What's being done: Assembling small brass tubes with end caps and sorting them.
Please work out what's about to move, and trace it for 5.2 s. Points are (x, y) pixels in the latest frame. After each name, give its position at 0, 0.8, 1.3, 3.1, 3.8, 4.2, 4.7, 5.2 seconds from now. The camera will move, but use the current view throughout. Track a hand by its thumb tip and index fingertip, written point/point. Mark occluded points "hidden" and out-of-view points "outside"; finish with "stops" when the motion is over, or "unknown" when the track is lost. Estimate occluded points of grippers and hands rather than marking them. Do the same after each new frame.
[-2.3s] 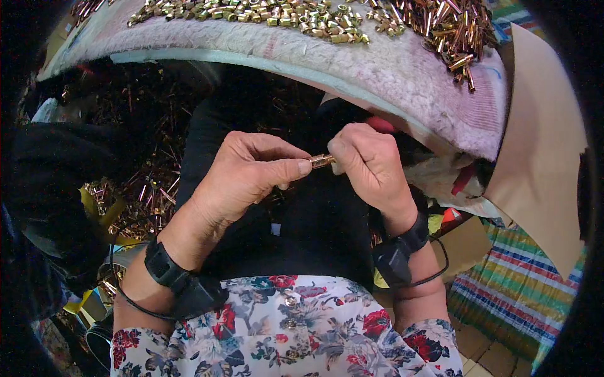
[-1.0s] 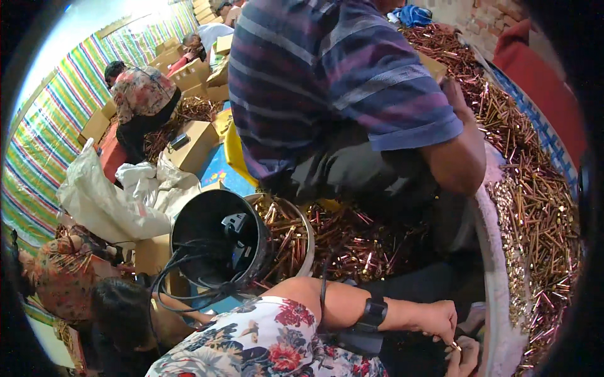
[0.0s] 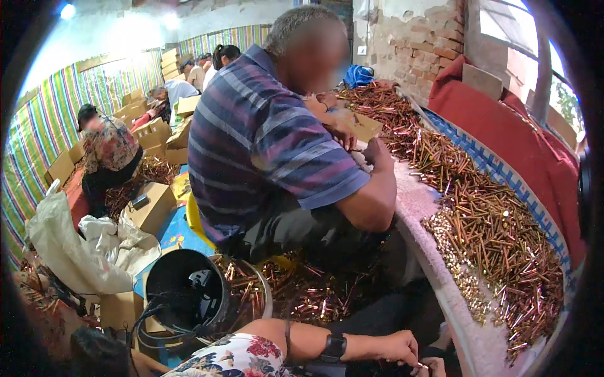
left hand: (414, 363)/(411, 363) (482, 334)/(512, 246) unknown
right hand: (427, 362)/(420, 369) outside/(475, 374) unknown

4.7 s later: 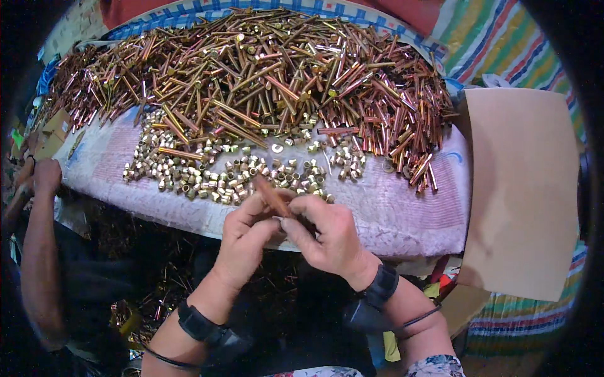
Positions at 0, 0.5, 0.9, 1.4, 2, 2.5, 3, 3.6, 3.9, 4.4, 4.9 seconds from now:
copper-colored sleeve tubes: (272, 197) (254, 182) (250, 182) (251, 183) (250, 184) (248, 184) (256, 212) (290, 270) (292, 289) (285, 305) (270, 293)
long brass bolt: hidden hidden (315, 106) (387, 181) (396, 173) (400, 175) (408, 189) (338, 282) (334, 292) (311, 314) (267, 286)
flat brass washer: (388, 166) (388, 166) (388, 166) (388, 166) (388, 166) (394, 180) (378, 213) (335, 285) (328, 295) (317, 316) (275, 312)
left hand: (277, 210)/(288, 195) (260, 185)/(267, 187) (254, 182)/(263, 183) (255, 183)/(263, 183) (253, 184)/(262, 186) (251, 185)/(259, 184) (253, 208)/(265, 210) (293, 283)/(294, 258) (294, 304)/(298, 280) (277, 299)/(281, 293) (256, 266)/(276, 281)
right hand: (285, 225)/(293, 214) (286, 124)/(304, 128) (327, 121)/(332, 118) (385, 181)/(387, 176) (403, 177)/(402, 172) (405, 175)/(398, 174) (406, 199)/(402, 183) (349, 293)/(349, 277) (346, 297)/(340, 286) (326, 323)/(317, 312) (325, 206)/(327, 196)

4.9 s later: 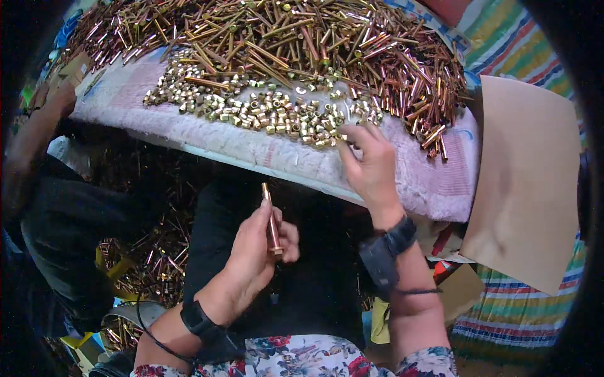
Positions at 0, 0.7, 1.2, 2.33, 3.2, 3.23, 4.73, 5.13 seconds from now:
copper-colored sleeve tubes: (273, 229) (278, 232) hidden hidden hidden hidden (306, 254) (296, 235)
long brass bolt: (271, 221) (286, 226) hidden hidden hidden hidden (316, 250) (304, 232)
small brass end cap: (342, 138) (322, 205) hidden hidden hidden hidden (330, 248) (321, 226)
left hand: (264, 197)/(281, 216) (277, 229)/(285, 246) (291, 244)/(290, 259) (237, 341)/(242, 346) (266, 349)/(248, 326) (267, 350)/(248, 327) (307, 256)/(305, 255) (290, 240)/(292, 244)
right hand: (340, 146)/(344, 136) (323, 211)/(322, 200) (321, 236)/(317, 221) (276, 322)/(267, 301) (300, 305)/(302, 279) (302, 298)/(305, 273) (334, 245)/(343, 242) (320, 217)/(332, 220)

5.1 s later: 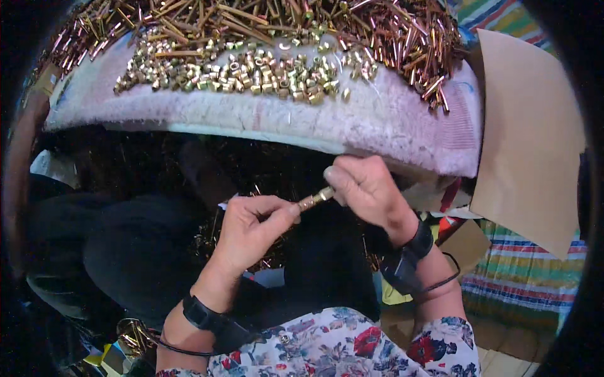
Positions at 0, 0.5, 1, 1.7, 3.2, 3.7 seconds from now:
copper-colored sleeve tubes: (300, 206) (293, 214) (270, 207) hidden hidden hidden
small brass end cap: (327, 193) (313, 204) hidden hidden hidden hidden
long brass bolt: hidden hidden hidden (439, 111) (407, 94) (409, 115)
left hand: (294, 212)/(296, 216) (289, 216)/(291, 219) (282, 207)/(272, 182) (273, 197)/(273, 186) (292, 208)/(293, 201) (290, 209)/(293, 201)
right hand: (325, 184)/(338, 185) (314, 207)/(322, 197) (275, 41)/(291, 37) (429, 67)/(423, 70) (422, 99)/(420, 96) (408, 125)/(409, 121)

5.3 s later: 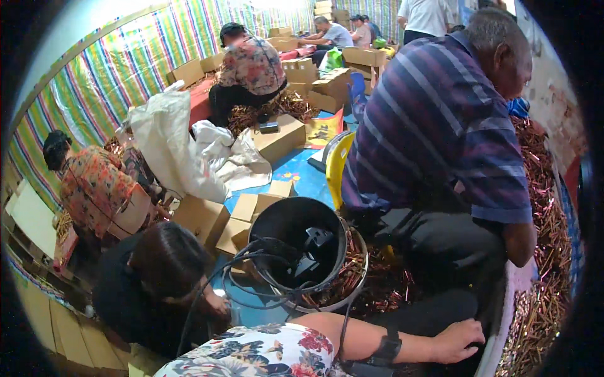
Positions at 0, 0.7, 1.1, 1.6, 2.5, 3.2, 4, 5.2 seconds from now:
left hand: (472, 353)/(478, 344) outside outside outside outside outside outside outside

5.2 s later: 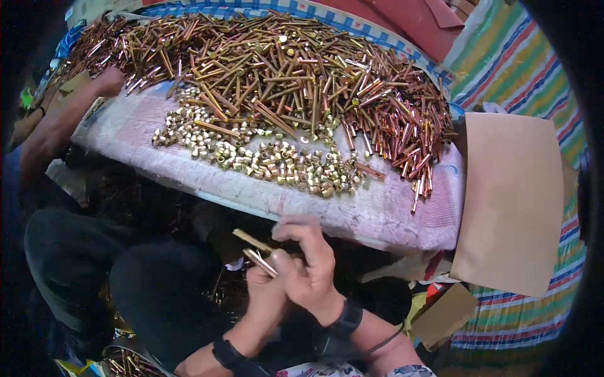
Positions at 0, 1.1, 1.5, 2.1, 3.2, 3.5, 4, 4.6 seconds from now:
long brass bolt: (261, 263) (254, 251) (262, 253) (261, 254) (224, 249) (200, 262) (226, 242) (235, 243)
long brass bolt: (255, 241) (261, 250) (268, 252) (268, 253) (229, 244) (205, 253) (229, 231) (240, 237)
long brass bolt: hidden (434, 196) (422, 187) (413, 202) (278, 253) (249, 242) (233, 242) (242, 246)
left hand: (287, 255)/(291, 260) (284, 261)/(291, 258) (292, 265)/(298, 261) (293, 267)/(296, 264) (265, 242)/(278, 246) (246, 238)/(251, 238) (256, 242)/(261, 241) (265, 247)/(260, 244)
right hand: (280, 251)/(279, 232) (431, 197)/(430, 191) (428, 192)/(427, 190) (417, 203)/(415, 199) (290, 262)/(284, 248) (272, 248)/(269, 241) (287, 129)/(292, 120) (288, 137)/(288, 130)

